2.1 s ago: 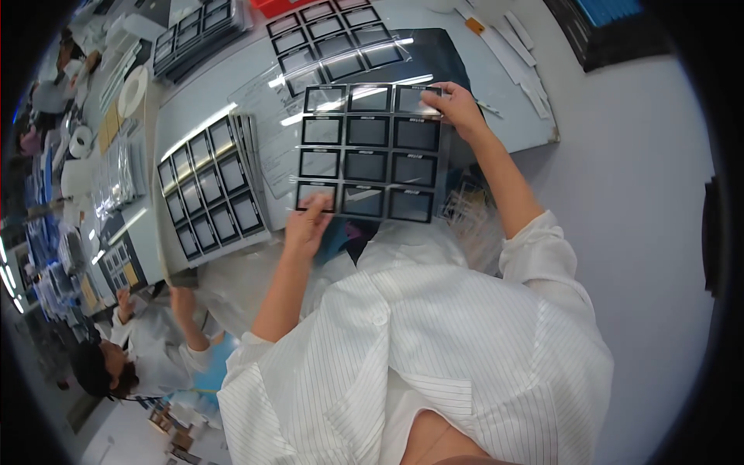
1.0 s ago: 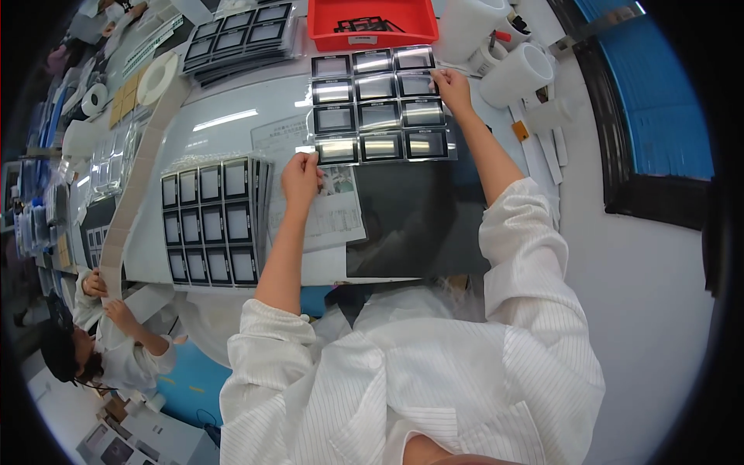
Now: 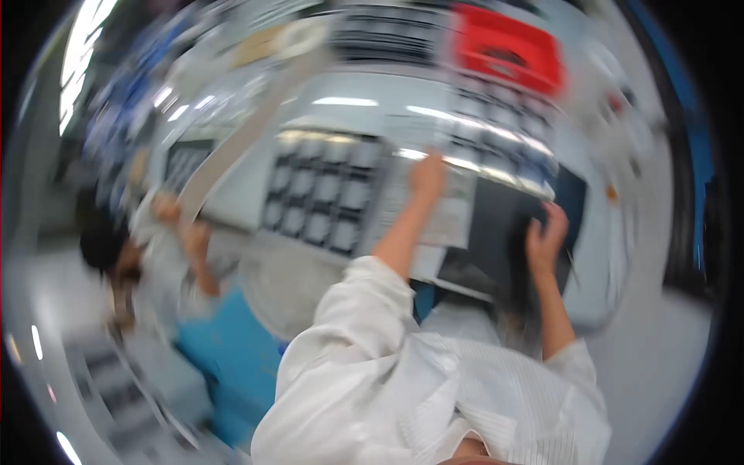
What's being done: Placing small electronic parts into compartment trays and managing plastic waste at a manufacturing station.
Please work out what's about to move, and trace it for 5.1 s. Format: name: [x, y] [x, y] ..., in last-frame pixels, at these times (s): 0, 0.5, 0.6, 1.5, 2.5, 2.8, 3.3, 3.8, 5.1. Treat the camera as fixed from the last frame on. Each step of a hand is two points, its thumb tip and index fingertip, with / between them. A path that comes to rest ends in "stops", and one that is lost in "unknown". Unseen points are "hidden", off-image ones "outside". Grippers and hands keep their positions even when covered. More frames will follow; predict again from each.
bundle of clear plastic offcuts: [486, 360] [486, 360] [486, 360] [483, 356] [472, 355] [462, 366] [367, 411] [301, 366] [315, 360]
left hand: [437, 159]/[429, 157] [465, 343]/[469, 337] [450, 349]/[456, 343] [491, 309]/[484, 300] [500, 307]/[501, 301] [503, 331]/[506, 327] [406, 418]/[413, 416] [325, 377]/[330, 375] [344, 352]/[352, 353]
right hand: [537, 219]/[545, 203] [457, 370]/[466, 374] [450, 380]/[454, 389] [466, 388]/[460, 392] [448, 382]/[446, 373] [423, 378]/[422, 371] [320, 382]/[326, 379] [267, 343]/[269, 337] [280, 343]/[277, 336]

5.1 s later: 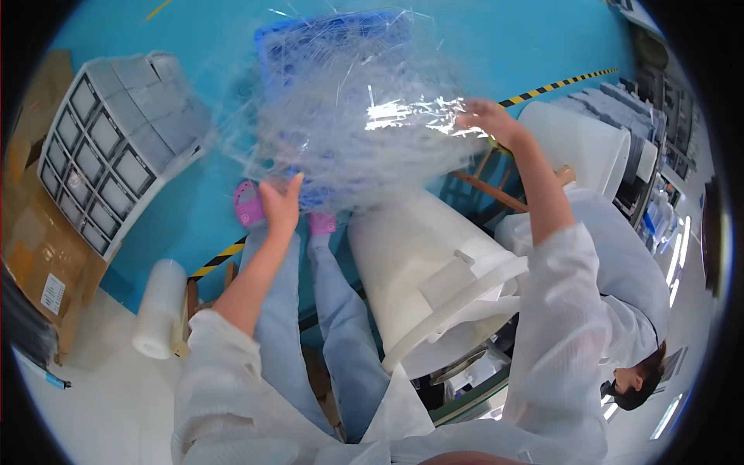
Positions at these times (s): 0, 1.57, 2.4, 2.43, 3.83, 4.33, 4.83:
bundle of clear plastic offcuts: [349, 116] [387, 119] [387, 119] [387, 119] hidden hidden hidden
clear sheet of twelve black frames: hidden [460, 424] [460, 424] [460, 424] [459, 424] outside outside
left hand: [303, 175]/[284, 175] [299, 362]/[285, 353] [352, 399]/[344, 387] [357, 407]/[349, 396] [432, 435]/[441, 435] [391, 463]/[386, 460] outside
right hand: [461, 122]/[464, 109] [317, 331]/[322, 330] [351, 440]/[338, 438] [349, 444]/[335, 441] [440, 427]/[437, 431] outside/[351, 464] outside

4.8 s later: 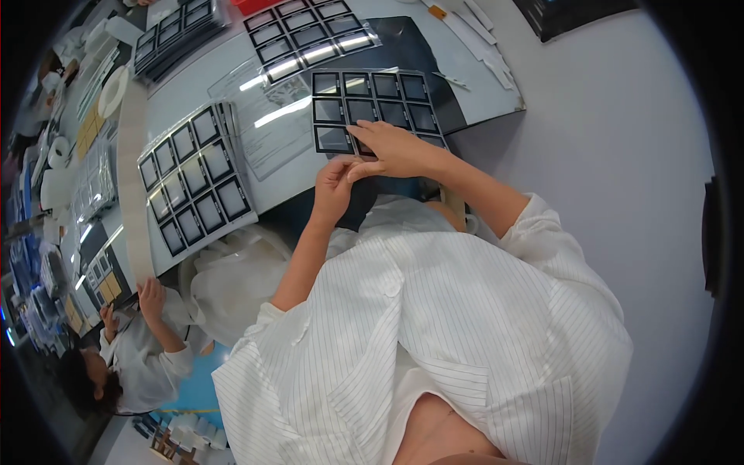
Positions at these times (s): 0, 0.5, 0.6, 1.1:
left hand: [355, 168]/[360, 165] [350, 192]/[353, 184] [340, 186]/[342, 170] [353, 157]/[355, 149]
right hand: [353, 178]/[357, 127] [361, 142]/[362, 139] [356, 160]/[364, 152] [393, 173]/[368, 142]

